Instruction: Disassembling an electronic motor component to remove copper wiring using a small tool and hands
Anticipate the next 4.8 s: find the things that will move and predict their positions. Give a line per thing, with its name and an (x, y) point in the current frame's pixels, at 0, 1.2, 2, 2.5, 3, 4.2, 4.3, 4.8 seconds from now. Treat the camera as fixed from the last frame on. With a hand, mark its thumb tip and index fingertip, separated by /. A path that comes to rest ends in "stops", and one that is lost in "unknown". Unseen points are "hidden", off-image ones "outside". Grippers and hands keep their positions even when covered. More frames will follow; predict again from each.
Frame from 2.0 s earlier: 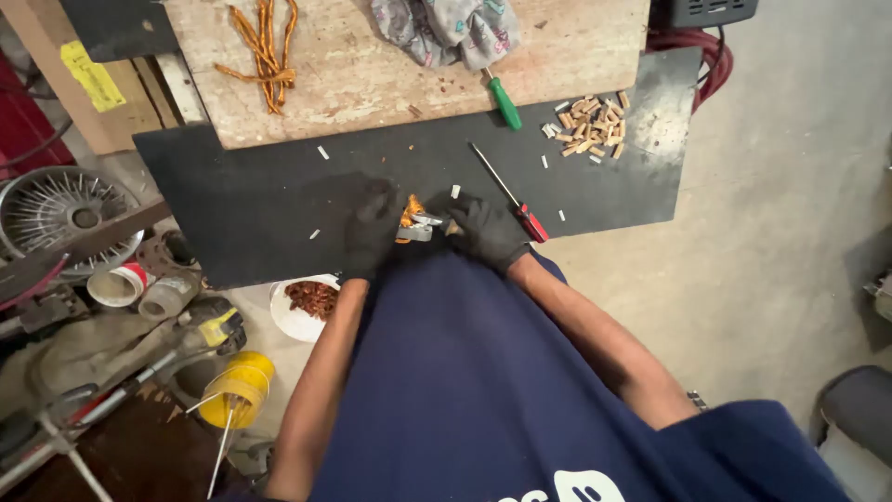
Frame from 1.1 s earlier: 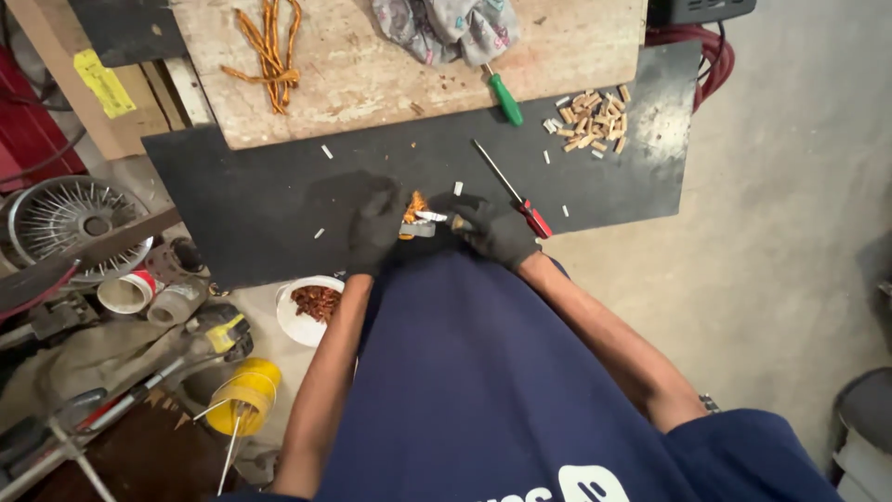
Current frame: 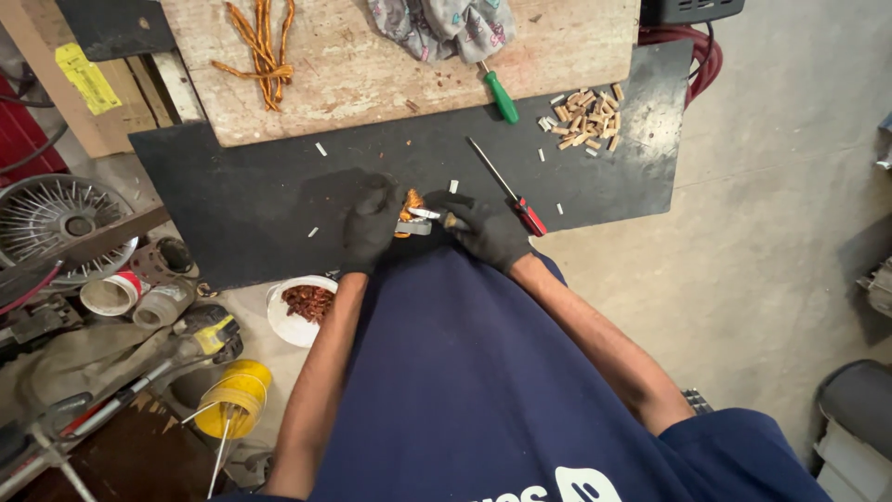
left hand: (406, 188)/(397, 193) (398, 183)/(405, 197) (403, 191)/(395, 189) (407, 191)/(401, 195) (408, 193)/(396, 193) (411, 189)/(403, 191) (414, 186)/(407, 192) (410, 196)/(405, 210)
right hand: (438, 228)/(432, 204) (438, 232)/(440, 205) (444, 229)/(433, 193) (451, 229)/(437, 199) (439, 231)/(431, 196) (450, 235)/(448, 203) (442, 236)/(438, 206) (420, 259)/(435, 237)

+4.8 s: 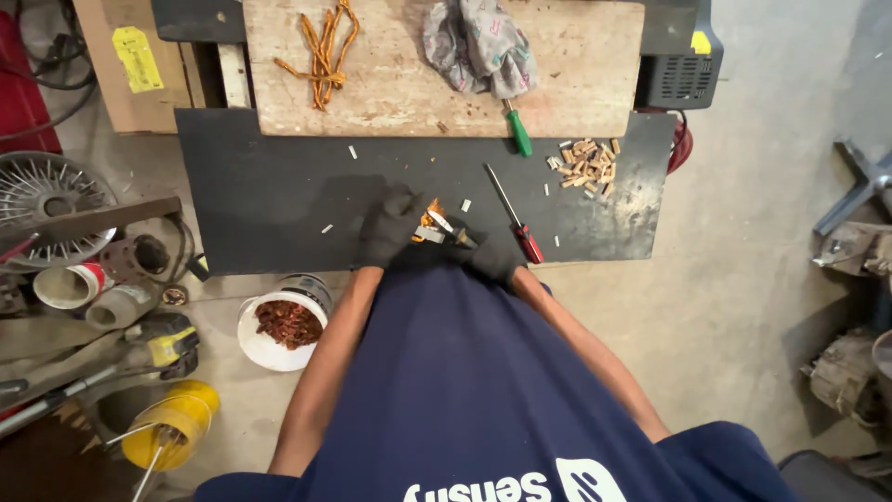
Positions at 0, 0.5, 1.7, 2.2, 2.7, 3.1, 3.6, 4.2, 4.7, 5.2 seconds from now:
square metal motor stator with copper windings: (429, 230) (428, 229) (422, 214) (427, 208) (414, 211) (417, 231) (415, 229) (419, 227) stops
cutting pliers with black and yellow handles: (454, 231) (459, 229) (438, 220) (434, 213) (439, 227) (445, 234) (449, 239) (445, 228) (455, 233) (459, 229)
left hand: (428, 197)/(419, 210) (429, 195)/(418, 201) (420, 193)/(404, 212) (419, 196)/(404, 212) (422, 192)/(408, 214) (443, 193)/(429, 209) (447, 204)/(440, 201) stops
right hand: (434, 249)/(447, 236) (468, 270)/(462, 247) (455, 245)/(457, 244) (442, 240)/(451, 244) (439, 255)/(461, 255) (444, 258)/(462, 253) (456, 269)/(466, 262) (454, 260)/(456, 252) (452, 254)/(464, 238) (468, 254)/(481, 239)

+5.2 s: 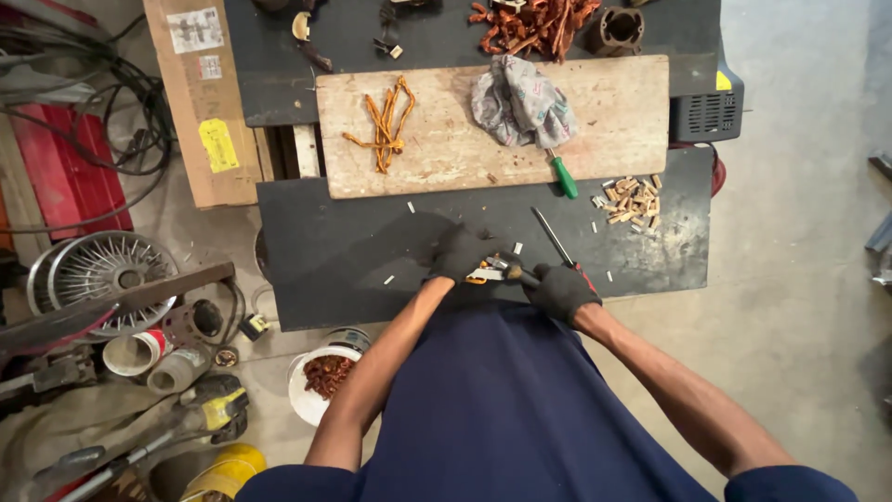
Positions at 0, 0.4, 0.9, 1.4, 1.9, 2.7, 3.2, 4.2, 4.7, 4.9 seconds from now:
square metal motor stator with copper windings: (485, 272) (489, 264) (485, 269) (486, 265) (485, 264) (484, 252) (486, 259) (475, 266) (459, 272) (453, 269)
cutting pliers with black and yellow handles: (513, 271) (516, 265) (521, 266) (534, 268) (521, 265) (523, 244) (550, 254) stops
left hand: (504, 246)/(496, 250) (491, 214)/(480, 233) (475, 230)/(467, 237) (494, 239)/(481, 234) (482, 239)/(472, 234) (469, 234)/(459, 237) (472, 229)/(459, 240) (453, 238)/(456, 237) (436, 238)/(442, 237) (434, 237)/(423, 235)
right hand: (525, 294)/(535, 279) (517, 284)/(523, 289) (521, 292)/(522, 295) (532, 300)/(525, 286) (523, 301)/(518, 284) (522, 274)/(523, 250) (544, 282)/(557, 247) (470, 241)/(470, 239) (489, 279)/(488, 266) (511, 274)/(516, 259)

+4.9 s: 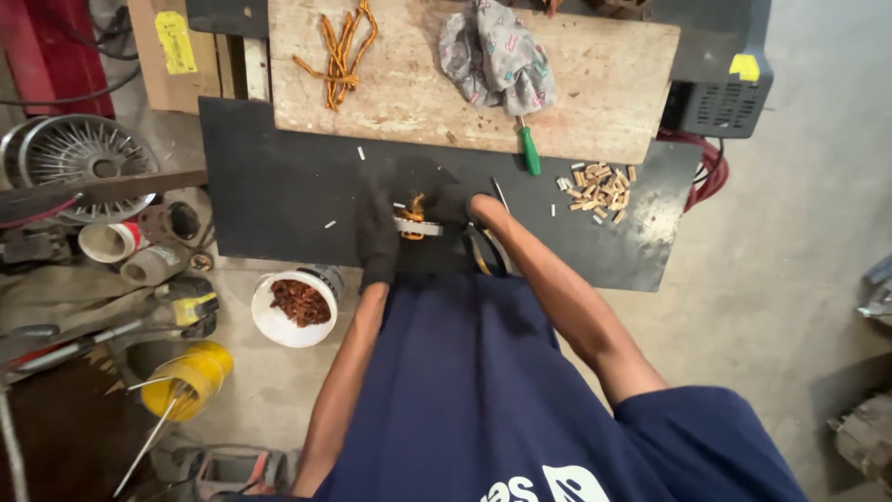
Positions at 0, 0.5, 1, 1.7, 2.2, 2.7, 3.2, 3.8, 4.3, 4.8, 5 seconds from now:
square metal motor stator with copper windings: (417, 226) (431, 219) (427, 213) (427, 209) (418, 210) (408, 213) (394, 215) (396, 209) (414, 205) (415, 213) (387, 216)
bundle of copper wire: hidden hidden hidden hidden hidden (411, 234) (387, 230) (399, 206) (393, 240) (269, 149) (307, 178)
left hand: (386, 193)/(379, 188) (450, 235)/(446, 224) (446, 226)/(439, 214) (450, 227)/(439, 228) (431, 216)/(426, 220) (411, 219)/(408, 222) (390, 199)/(391, 212) (396, 213)/(395, 221) (390, 231)/(401, 224) (297, 211)/(300, 222) (310, 205)/(307, 219)
right hand: (483, 240)/(494, 225) (453, 212)/(454, 207) (431, 231)/(446, 205) (447, 216)/(444, 200) (438, 197)/(446, 187) (430, 201)/(441, 196) (414, 204)/(430, 195) (417, 197)/(432, 195) (430, 190)/(441, 197) (432, 203)/(449, 197) (425, 205)/(444, 186)

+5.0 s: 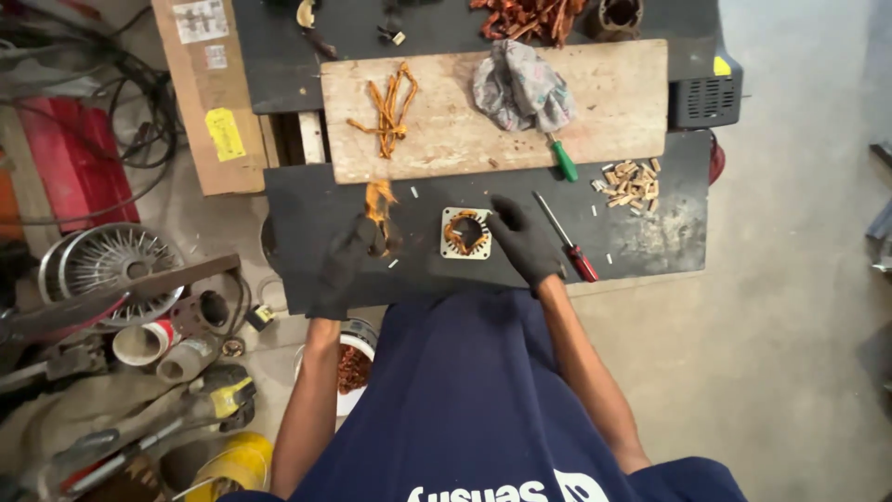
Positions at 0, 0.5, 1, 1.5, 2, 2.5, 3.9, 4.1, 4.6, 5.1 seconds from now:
bundle of copper wire: (379, 212) (446, 245) (446, 250) (455, 231) (445, 230) (412, 203) (398, 229) (407, 246) (421, 199) (438, 260)
left hand: (386, 234)/(381, 250) (433, 243)/(437, 250) (435, 261)/(432, 265) (432, 252)/(436, 235) (419, 233)/(428, 230) (389, 224)/(403, 235) (351, 212)/(371, 233) (352, 199)/(370, 230) (343, 168)/(378, 169) (380, 178)/(394, 220)
right hand: (486, 216)/(495, 200) (443, 255)/(443, 243) (462, 257)/(452, 240) (455, 243)/(447, 239) (482, 225)/(484, 231) (481, 235)/(526, 161) (439, 251)/(424, 231) (409, 265)/(417, 253) (448, 236)/(447, 222) (445, 254)/(451, 273)

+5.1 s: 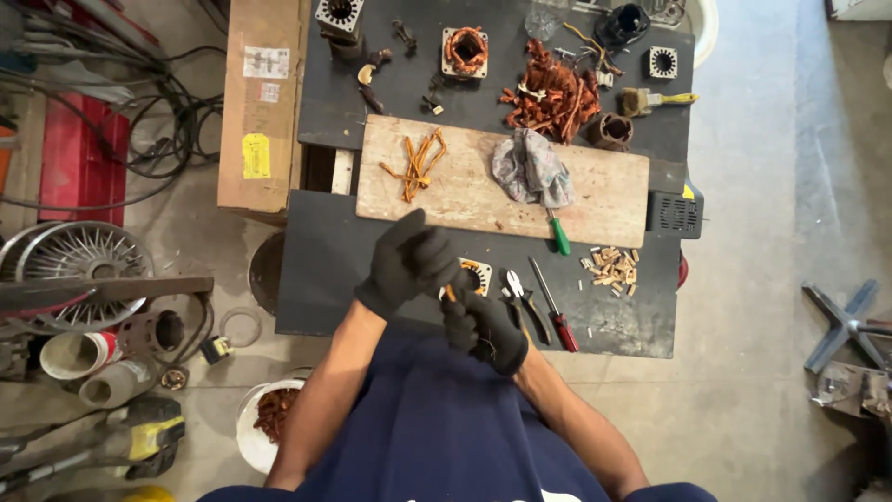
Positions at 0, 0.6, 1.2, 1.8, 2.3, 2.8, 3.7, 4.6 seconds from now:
square metal motor stator with copper windings: (472, 279) (472, 279) (472, 279) (472, 279) (472, 279) (464, 272) (450, 293) (451, 292)
cutting pliers with black and yellow handles: (521, 300) (521, 300) (521, 300) (521, 300) (521, 300) (524, 287) (511, 298) (502, 303)
bundle of copper wire: (449, 291) (447, 277) (446, 265) (444, 291) (409, 124) stops
left hand: (419, 205)/(422, 244) (409, 212)/(405, 257) (418, 227)/(429, 242) (414, 204)/(398, 245) (405, 161)/(380, 139) (484, 281)/(469, 278) (461, 306)/(457, 307) (466, 296)/(454, 303)
right hand: (456, 287)/(459, 305) (438, 287)/(441, 286) (448, 283)/(454, 271) (465, 297)/(462, 279) (535, 304)/(538, 299) (517, 309)/(534, 305) (515, 326)/(513, 308) (503, 318)/(509, 314)

